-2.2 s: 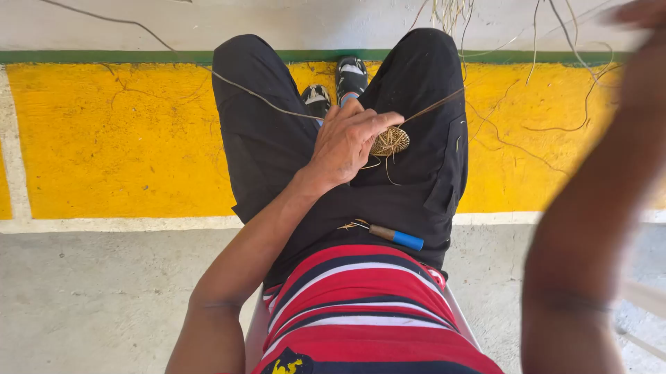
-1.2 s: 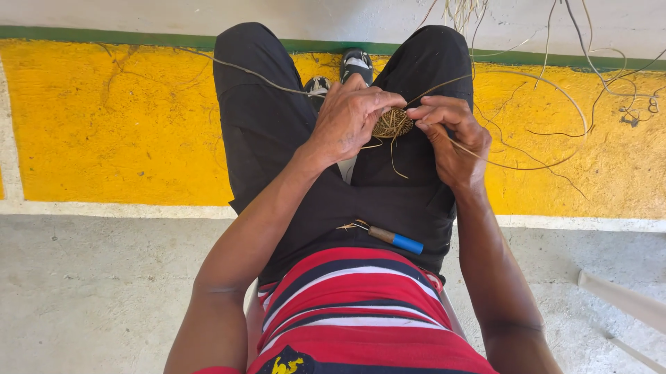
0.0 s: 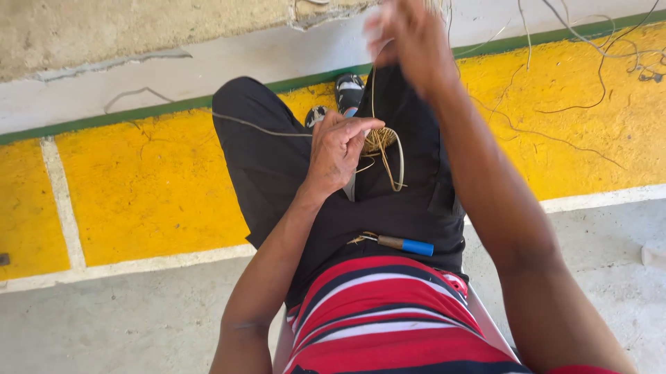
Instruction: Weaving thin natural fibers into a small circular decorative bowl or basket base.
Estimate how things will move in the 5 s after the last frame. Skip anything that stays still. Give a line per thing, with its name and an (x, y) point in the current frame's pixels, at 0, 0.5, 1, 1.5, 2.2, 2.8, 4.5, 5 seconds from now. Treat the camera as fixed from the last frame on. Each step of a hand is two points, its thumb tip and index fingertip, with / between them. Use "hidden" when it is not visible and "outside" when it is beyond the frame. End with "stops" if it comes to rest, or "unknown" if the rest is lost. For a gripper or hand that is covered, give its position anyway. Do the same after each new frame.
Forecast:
long pale weaving fiber strand: (375, 88) (375, 103) (380, 90) (386, 71) (468, 80) (465, 89) (401, 171) (388, 120)
left hand: (366, 132)/(380, 122) (369, 136)/(379, 127) (365, 137)/(378, 127) (360, 132)/(368, 129) (360, 140)/(372, 127) (362, 141)/(374, 124) (370, 145)/(380, 136) (371, 142)/(383, 133)
right hand: (390, 26)/(379, 27) (376, 10)/(370, 23) unknown

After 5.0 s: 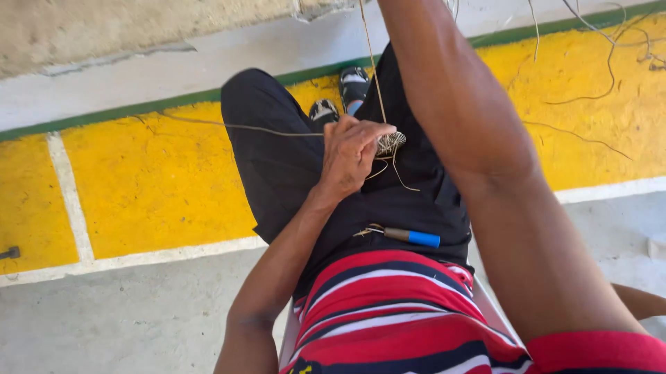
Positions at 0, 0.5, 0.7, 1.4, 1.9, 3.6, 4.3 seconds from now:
long pale weaving fiber strand: (398, 117) (385, 52) (397, 59) (465, 59) (415, 196) (378, 66) (442, 51)
left hand: (380, 138)/(393, 130) (374, 127)/(384, 122) (372, 127)/(383, 119) (370, 131)/(383, 117) (376, 135)/(388, 124) (369, 125)/(381, 120) (372, 126)/(383, 115)

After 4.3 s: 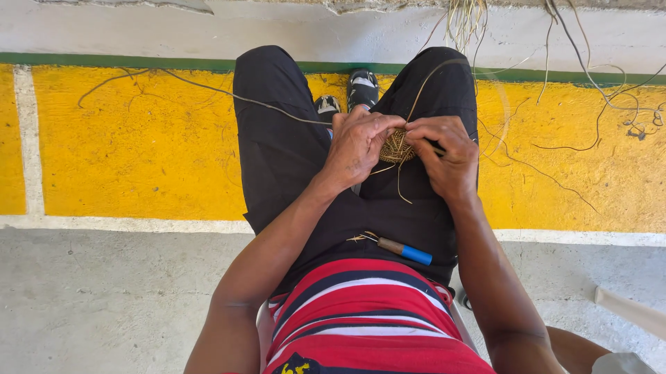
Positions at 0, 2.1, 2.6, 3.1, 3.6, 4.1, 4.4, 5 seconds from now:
long pale weaving fiber strand: (479, 71) (424, 63) (484, 21) (481, 17) (493, 62) (487, 88) (484, 92) (410, 227)
right hand: (410, 139)/(412, 134) (464, 12)/outside (435, 131)/(444, 123) (430, 128)/(438, 121) (413, 140)/(415, 133) (407, 139)/(410, 133) (408, 140)/(413, 135) (409, 135)/(400, 129)

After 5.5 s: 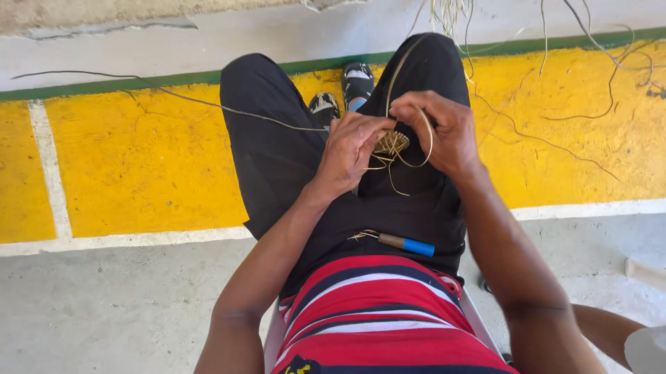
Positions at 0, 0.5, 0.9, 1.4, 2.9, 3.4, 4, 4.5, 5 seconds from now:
small round woven fiber base: (389, 142) (389, 144) (392, 145) (391, 144) (384, 130) (385, 135) (388, 134) (385, 128) (388, 134)
blue-handled awl: (403, 243) (403, 243) (403, 243) (403, 243) (417, 158) (414, 161) (414, 153) (415, 147) (416, 157)
long pale weaving fiber strand: (429, 130) (421, 151) (389, 80) (449, 113) (370, 87) (371, 88) (391, 70) (402, 58) (391, 63)
left hand: (379, 135)/(390, 124) (381, 134)/(392, 124) (384, 135)/(394, 125) (381, 134)/(394, 122) (387, 134)/(377, 123) (387, 137)/(379, 135) (374, 130)/(361, 114) (395, 130)/(388, 123) (393, 136)/(392, 130)
right hand: (398, 114)/(396, 104) (413, 118)/(406, 100) (387, 12)/(380, 20) (395, 77)/(390, 82) (412, 160)/(409, 135) (404, 161)/(400, 140) (405, 155)/(403, 130) (408, 155)/(408, 130) (404, 159)/(404, 133)

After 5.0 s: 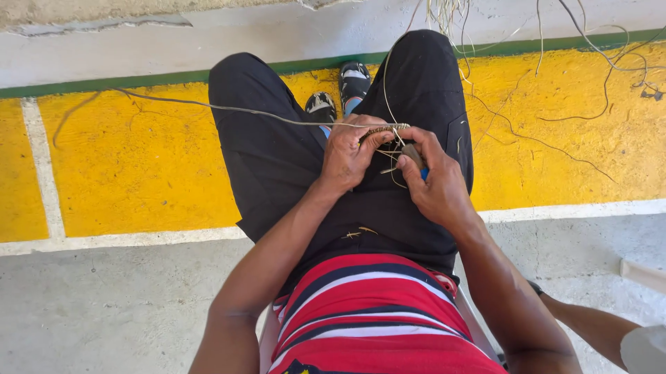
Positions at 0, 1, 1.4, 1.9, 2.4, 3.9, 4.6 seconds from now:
long pale weaving fiber strand: (388, 60) (393, 55) (397, 55) (397, 57) (406, 59) (395, 59) (405, 63)

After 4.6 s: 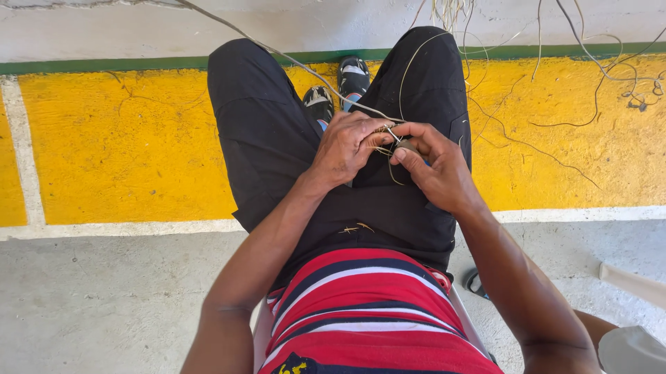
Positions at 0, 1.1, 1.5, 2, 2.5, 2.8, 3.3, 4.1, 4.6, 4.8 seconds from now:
small round woven fiber base: (387, 132) (388, 123) (387, 124) (387, 124) (373, 108) (378, 111) (378, 147) (379, 146) (383, 147) (388, 149)
blue-handled awl: (408, 149) (410, 148) (409, 151) (407, 157) (395, 235) stops
left hand: (389, 138)/(392, 122) (387, 132)/(387, 122) (384, 132)/(386, 119) (383, 126)/(383, 112) (360, 105)/(362, 93) (360, 106)/(365, 96) (372, 138)/(371, 124) (383, 158)/(370, 144) (380, 154)/(376, 144) (381, 149)/(386, 138)
right hand: (399, 152)/(396, 132) (396, 154)/(395, 126) (395, 154)/(391, 127) (396, 161)/(394, 135) (399, 241)/(394, 224) (419, 120)/(421, 108) (397, 149)/(401, 140) (394, 157)/(400, 148) (396, 158)/(402, 147) (402, 151)/(406, 140)

